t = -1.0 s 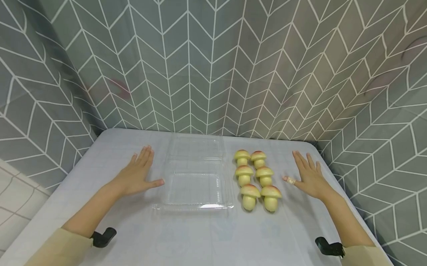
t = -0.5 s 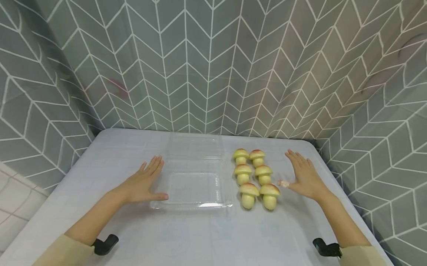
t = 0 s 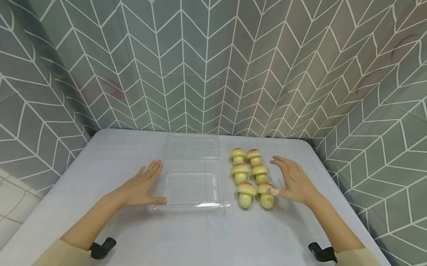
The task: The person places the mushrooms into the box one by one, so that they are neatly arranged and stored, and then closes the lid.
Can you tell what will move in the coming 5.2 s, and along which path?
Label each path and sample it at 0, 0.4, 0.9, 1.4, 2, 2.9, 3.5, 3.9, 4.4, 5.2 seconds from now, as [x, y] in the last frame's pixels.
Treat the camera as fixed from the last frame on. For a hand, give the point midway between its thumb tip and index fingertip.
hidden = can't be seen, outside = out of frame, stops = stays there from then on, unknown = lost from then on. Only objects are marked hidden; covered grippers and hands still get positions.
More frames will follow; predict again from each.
yellow toy mushroom with red-tipped cap: [266, 195] [266, 195] [266, 195] [266, 195] [269, 190] [262, 173] [251, 165] [240, 162] [229, 159] [206, 155]
right hand: [270, 178] [268, 186] [265, 197] [264, 199] [267, 193] [262, 175] [249, 168] [239, 164] [226, 161] [202, 158]

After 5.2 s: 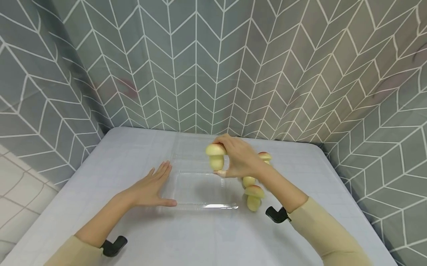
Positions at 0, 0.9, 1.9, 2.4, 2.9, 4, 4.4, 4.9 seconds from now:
yellow toy mushroom with red-tipped cap: [216, 156] [194, 155] [180, 166] [182, 172] stops
right hand: [212, 158] [191, 157] [177, 168] [178, 173] [179, 176] [187, 169] [204, 163] [224, 162]

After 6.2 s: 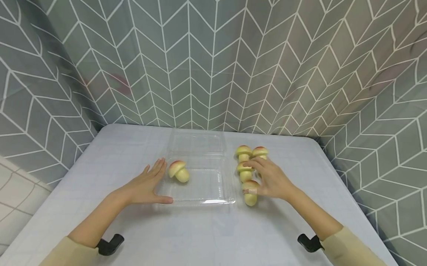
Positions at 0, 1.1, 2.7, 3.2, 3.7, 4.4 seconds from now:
yellow toy mushroom with red-tipped cap: [251, 192] [251, 192] [227, 164] [213, 165] [200, 169] [188, 178]
right hand: [244, 180] [247, 197] [222, 166] [209, 168] [196, 172] [185, 180]

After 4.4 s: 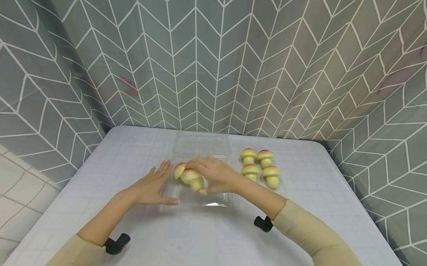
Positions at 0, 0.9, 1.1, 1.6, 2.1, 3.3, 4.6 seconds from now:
yellow toy mushroom with red-tipped cap: [193, 179] [188, 188] [187, 191] [182, 194] stops
right hand: [190, 181] [185, 190] [183, 193] [181, 197] [190, 187] [205, 179] [242, 173]

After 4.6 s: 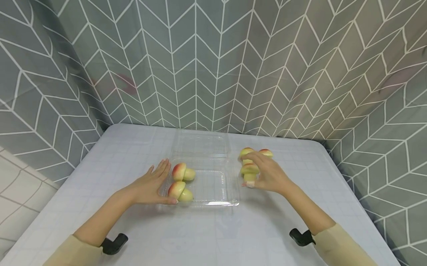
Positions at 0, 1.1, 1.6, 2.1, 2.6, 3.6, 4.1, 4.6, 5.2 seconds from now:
yellow toy mushroom with red-tipped cap: [250, 173] [250, 173] [248, 175] [248, 177] [249, 176] [242, 160] [227, 159] [211, 161] [202, 167]
right hand: [242, 173] [246, 176] [245, 178] [246, 180] [246, 178] [238, 162] [223, 160] [206, 163] [198, 170]

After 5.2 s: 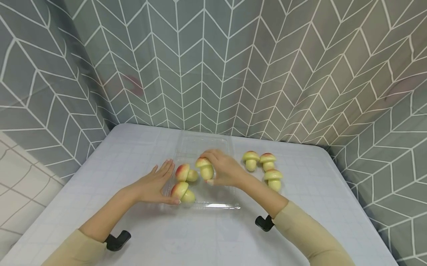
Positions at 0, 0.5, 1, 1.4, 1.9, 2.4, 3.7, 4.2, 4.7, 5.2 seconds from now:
yellow toy mushroom with red-tipped cap: [206, 168] [202, 172] [201, 174] stops
right hand: [202, 171] [199, 175] [199, 177] [201, 178] [201, 179] [205, 174] [249, 166] [260, 169] [269, 172] [274, 174]

